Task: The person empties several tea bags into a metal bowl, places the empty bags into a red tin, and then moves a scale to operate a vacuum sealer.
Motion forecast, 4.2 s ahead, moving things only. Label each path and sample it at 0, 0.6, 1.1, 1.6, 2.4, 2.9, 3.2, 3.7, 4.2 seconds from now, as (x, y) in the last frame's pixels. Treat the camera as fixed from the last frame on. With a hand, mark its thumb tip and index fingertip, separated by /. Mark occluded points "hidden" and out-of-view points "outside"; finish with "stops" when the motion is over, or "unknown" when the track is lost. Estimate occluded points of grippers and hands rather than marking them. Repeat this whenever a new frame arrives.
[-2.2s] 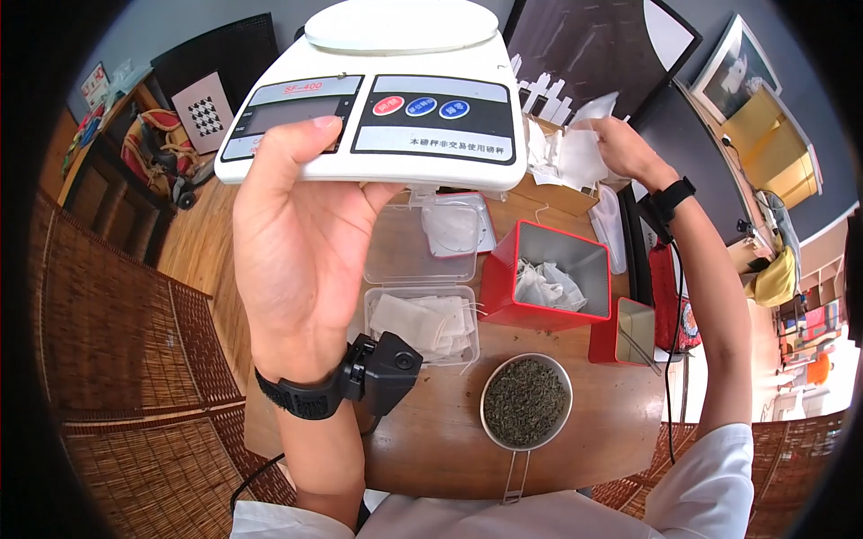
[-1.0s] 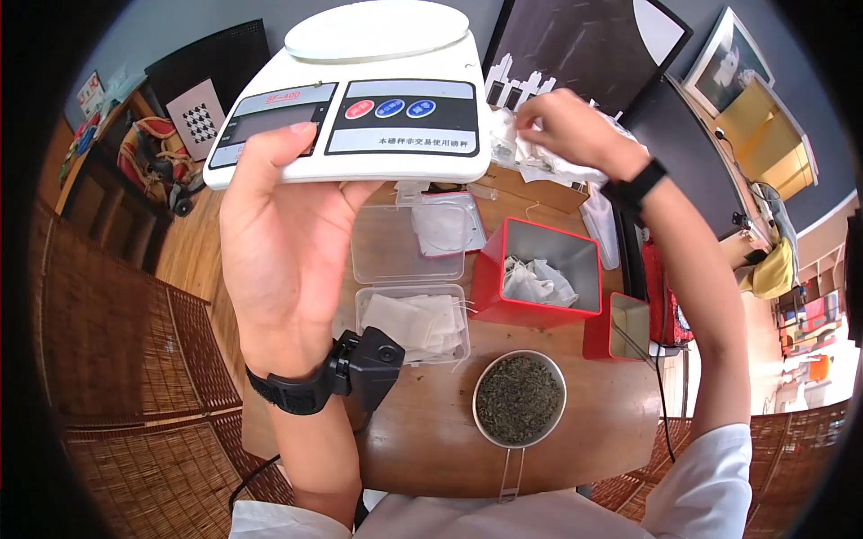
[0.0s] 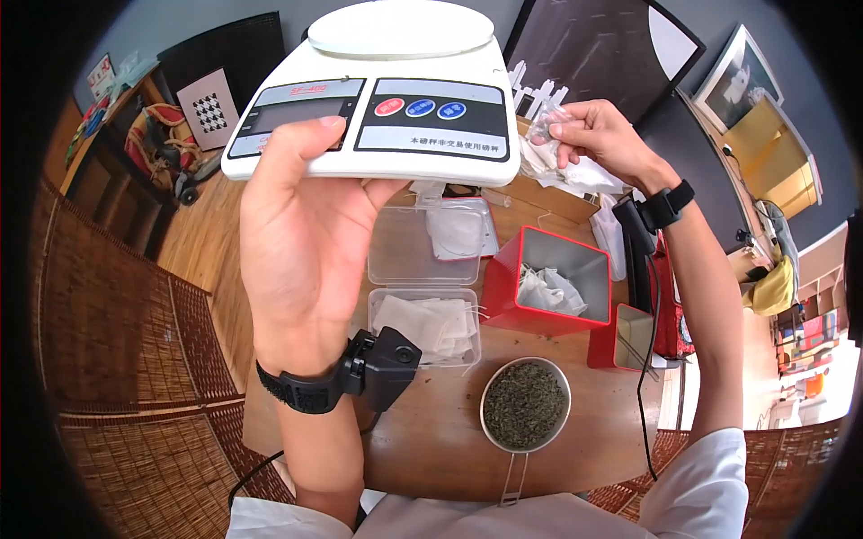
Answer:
white digital kitchen scale: (384, 92) (379, 92) (348, 89) (285, 89) (274, 91) (241, 98) (250, 94) (237, 97) (242, 95)
clear round plastic jar with label: hidden hidden hidden (416, 90) (416, 90) (401, 67) (420, 0) (420, 75) (413, 45)
small translucent sachet: (545, 128) (556, 134) (562, 120) (550, 116) hidden hidden hidden hidden hidden
left hand: (317, 116)/(346, 79) (316, 120)/(340, 79) (285, 123)/(305, 81) (219, 132)/(237, 83) (220, 131)/(232, 89) (193, 146)/(205, 102) (202, 143)/(213, 99) (191, 147)/(202, 105) (197, 147)/(206, 105)
right hand: (549, 130)/(537, 131) (559, 134)/(549, 134) (559, 116)/(556, 123) (549, 115)/(549, 121) (521, 108)/(521, 102) (437, 94)/(447, 85) (459, 42)/(472, 41) (450, 113)/(459, 102) (447, 86)/(461, 84)

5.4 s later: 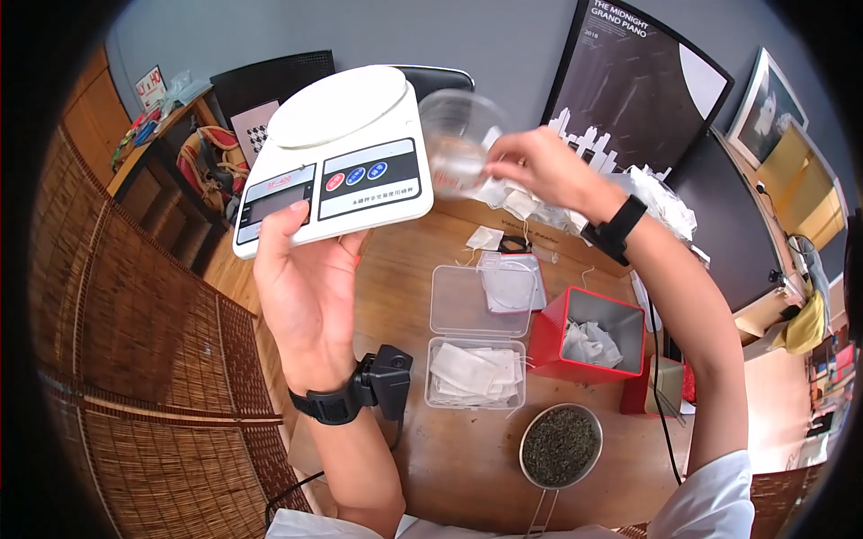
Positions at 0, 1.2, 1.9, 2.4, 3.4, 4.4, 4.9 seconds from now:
white digital kitchen scale: (337, 156) (314, 165) (321, 165) (321, 166) hidden (327, 161) (337, 155)
clear round plastic jar with label: (458, 141) (426, 247) stops
bunch of white tea bags: hidden (463, 178) (523, 153) (524, 156) (548, 197) stops
left hand: (296, 204)/(297, 158) (280, 208)/(281, 164) (286, 207)/(287, 164) (287, 206)/(288, 165) unknown
right hand: (490, 169)/(495, 164) (479, 203)/(472, 167) (513, 153)/(510, 150) (513, 154)/(511, 150) (480, 200)/(472, 183) (482, 178)/(478, 165) (600, 222)/(588, 212)

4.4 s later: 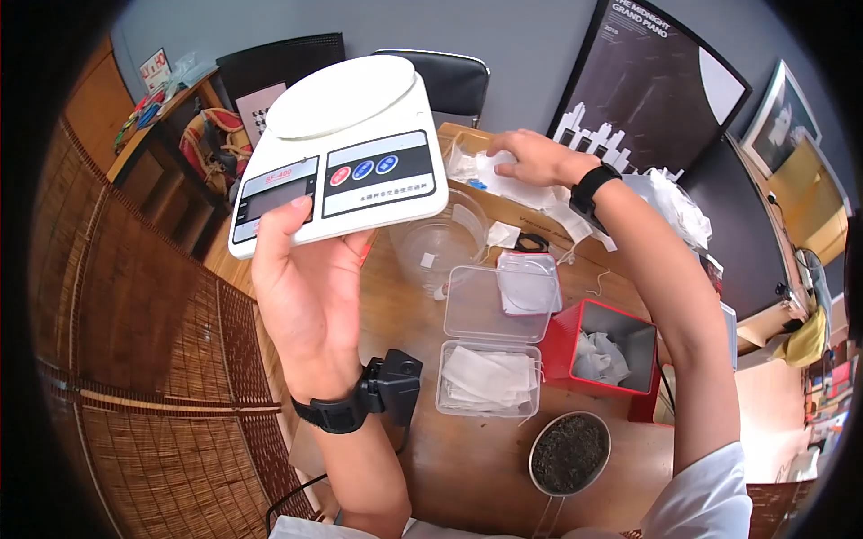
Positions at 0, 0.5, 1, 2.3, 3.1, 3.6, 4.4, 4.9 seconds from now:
white digital kitchen scale: (343, 151) (343, 143) (348, 140) (329, 142) (363, 139) (437, 142) (408, 135) (492, 154)
translucent flat plastic bag: hidden hidden (637, 185) (683, 181) (638, 220) stops
left hand: (297, 200)/(295, 150) (301, 198)/(304, 147) (306, 197)/(311, 148) (288, 193)/(293, 152) (324, 191)/(328, 141) (400, 202)/(400, 137) (377, 198)/(378, 138) (475, 204)/(480, 152)
right hand: (502, 172)/(497, 158) (620, 226)/(608, 214) (608, 241)/(590, 218) (694, 161)/(690, 160) (670, 162)/(661, 164) (583, 210)/(584, 200) (589, 214)/(590, 182) (602, 163)/(554, 182)

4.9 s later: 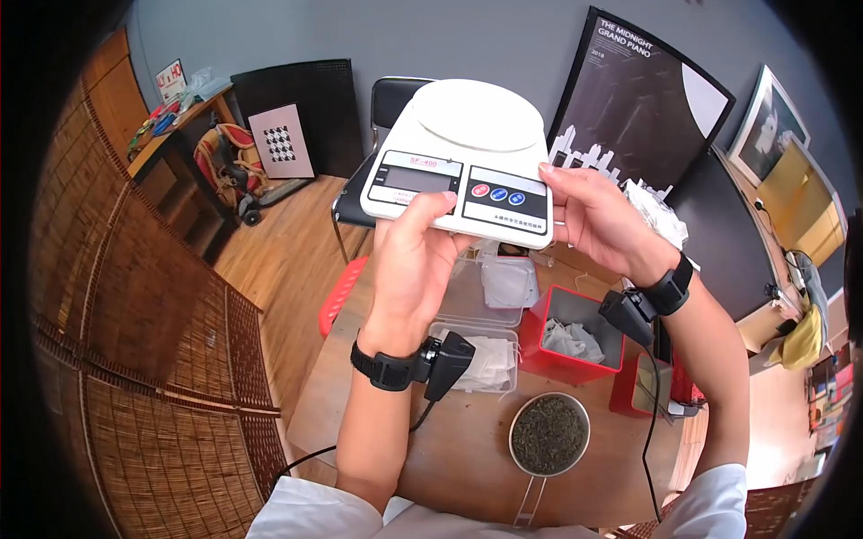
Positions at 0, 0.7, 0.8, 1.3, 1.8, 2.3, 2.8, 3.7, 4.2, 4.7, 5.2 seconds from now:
white digital kitchen scale: (465, 162) (534, 169) (536, 178) (531, 198) stops
clear round plastic jar with label: (436, 243) (436, 243) (436, 243) (436, 243) (432, 243) (435, 135) (546, 158) stops
left hand: (444, 191)/(452, 158) (372, 173)/(377, 146) (376, 174)/(389, 148) (343, 175)/(357, 158) (389, 183)/(396, 167) (372, 179)/(382, 165) (404, 184)/(411, 169) (381, 177)/(393, 161) (448, 186)/(455, 159) (577, 286)/(593, 246) (594, 292)/(599, 251)
right hand: (544, 161)/(512, 181) (574, 177)/(563, 184) (573, 187)/(563, 194) (576, 209)/(578, 216) (486, 244)/(469, 238) (485, 147)/(485, 151) (560, 170)/(566, 168) (625, 183)/(638, 171) (727, 384)/(739, 373) (687, 389)/(725, 362) (690, 359)/(735, 332)

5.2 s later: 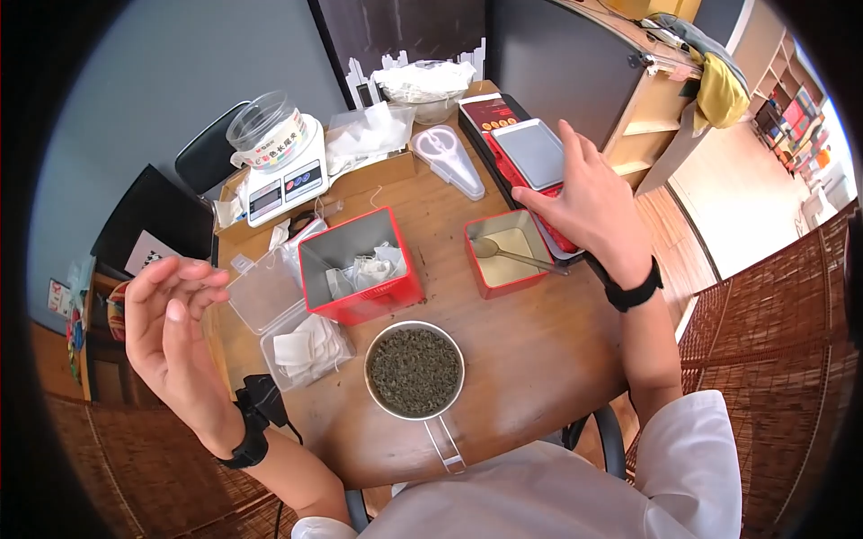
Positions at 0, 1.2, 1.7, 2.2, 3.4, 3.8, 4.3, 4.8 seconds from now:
red tin lid with silver underside: (534, 154) (568, 129) (449, 239) (442, 246) (488, 227) (488, 231) (498, 241) (498, 241)
left hand: (170, 300)/(173, 257) (242, 289)/(235, 245) (381, 291)/(374, 310) (372, 282)/(358, 301) (228, 282)/(252, 269) (214, 284)/(237, 272) (233, 285)/(249, 270) (328, 295)/(326, 289)
right hand: (527, 193)/(572, 122) (608, 127)/(588, 133) (504, 214)/(491, 217) (505, 223)/(500, 151) (479, 254)/(504, 195) (474, 263)/(514, 219) (455, 439)/(462, 431) (440, 422)/(440, 432)

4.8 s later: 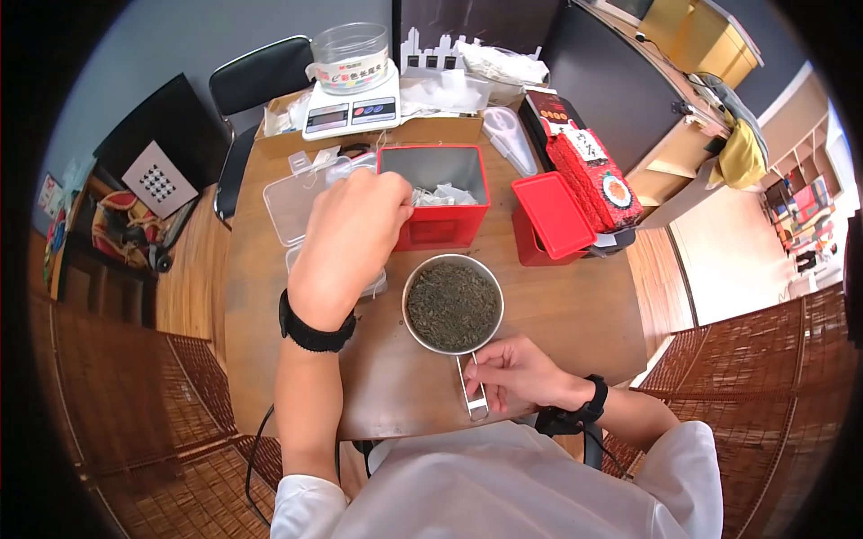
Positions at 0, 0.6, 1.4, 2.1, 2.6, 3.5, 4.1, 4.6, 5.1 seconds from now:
metal bowl of tea leaves with wire handle: (453, 305) (459, 248) (457, 226) stops
large red tin holding tea bags: (436, 197) (438, 163) (436, 144) (432, 160) stops
red vacuum-packed tea package: (588, 168) (588, 168) (588, 168) (580, 164) (514, 91) (423, 108) stops
clear hinged plastic box of empty tea bags: (297, 261) (297, 261) (297, 261) (297, 261) (297, 261) (297, 261) (342, 258) (330, 216) (407, 204)
left hand: (403, 210)/(398, 206) (407, 176)/(405, 177) (421, 186)/(416, 150) (350, 143)/(346, 128) (304, 131)/(297, 115) (268, 177)/(259, 155) (337, 306)/(328, 297) (312, 250)/(304, 248) (593, 314)/(611, 278)
right hand: (469, 371)/(465, 383) (473, 306)/(468, 319) (495, 305)/(490, 314) (576, 177)/(596, 137) (524, 108)/(517, 52) (469, 114)/(443, 49) (611, 343)/(623, 344) (608, 351)/(617, 345) (609, 353)/(617, 346)

